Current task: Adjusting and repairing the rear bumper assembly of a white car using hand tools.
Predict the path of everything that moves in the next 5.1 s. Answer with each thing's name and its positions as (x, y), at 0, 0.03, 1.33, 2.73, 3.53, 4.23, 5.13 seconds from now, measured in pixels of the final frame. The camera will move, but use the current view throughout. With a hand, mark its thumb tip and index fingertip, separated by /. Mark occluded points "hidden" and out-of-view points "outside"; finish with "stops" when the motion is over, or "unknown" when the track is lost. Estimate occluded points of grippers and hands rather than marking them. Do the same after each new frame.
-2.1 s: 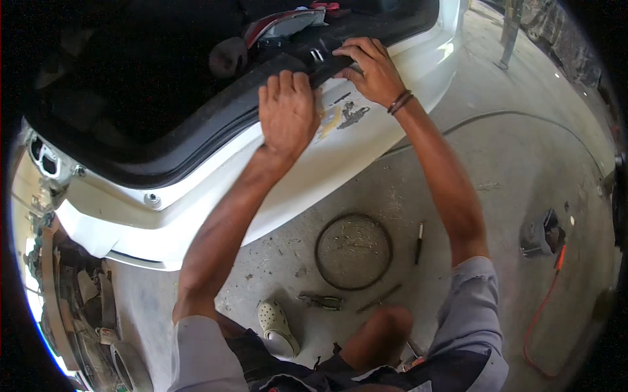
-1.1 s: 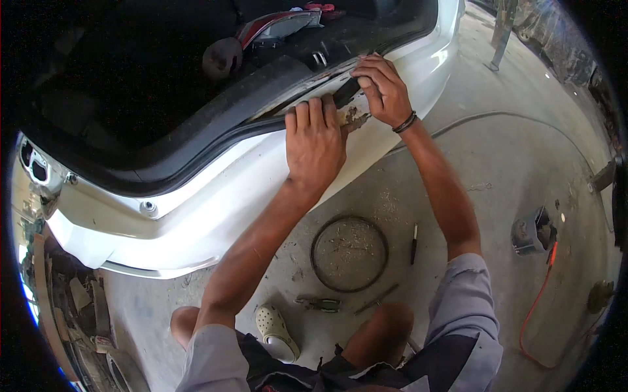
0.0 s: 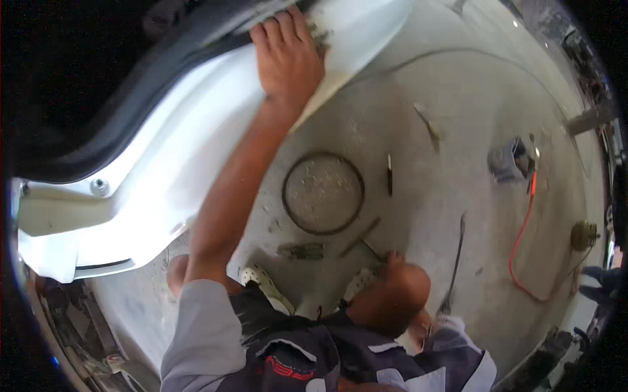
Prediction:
black rubber trunk seal: (280, 22) (280, 20) (273, 42) stops
long T-shaped metal hammer: (379, 257) (378, 256) outside outside outside outside outside
right hand: (385, 257)/(392, 251) (384, 258)/(391, 252) (421, 24)/outside (396, 2)/outside (391, 16)/outside (397, 4)/outside outside

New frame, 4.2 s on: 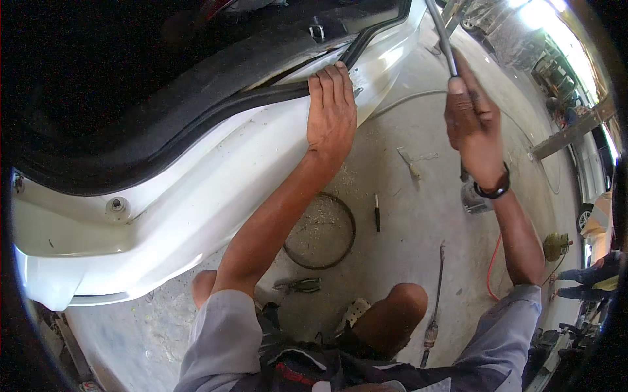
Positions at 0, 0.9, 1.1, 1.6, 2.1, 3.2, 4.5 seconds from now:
long T-shaped metal hammer: (449, 61) (445, 57) (413, 70) (464, 46) (415, 69) (463, 63) (472, 59)
right hand: (433, 88)/(425, 66) (440, 81)/(435, 57) (435, 77)/(429, 52) (454, 72)/(447, 65) (431, 78)/(426, 60) (449, 74)/(448, 49) (445, 90)/(441, 67)

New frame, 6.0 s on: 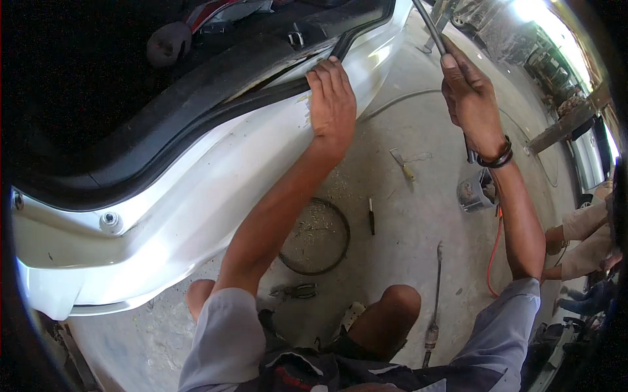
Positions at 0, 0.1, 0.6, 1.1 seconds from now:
long T-shaped metal hammer: (440, 44) (441, 48) (408, 67) (450, 37)
right hand: (448, 60)/(441, 42) (438, 62)/(433, 47) (415, 71)/(411, 52) (438, 58)/(433, 43)

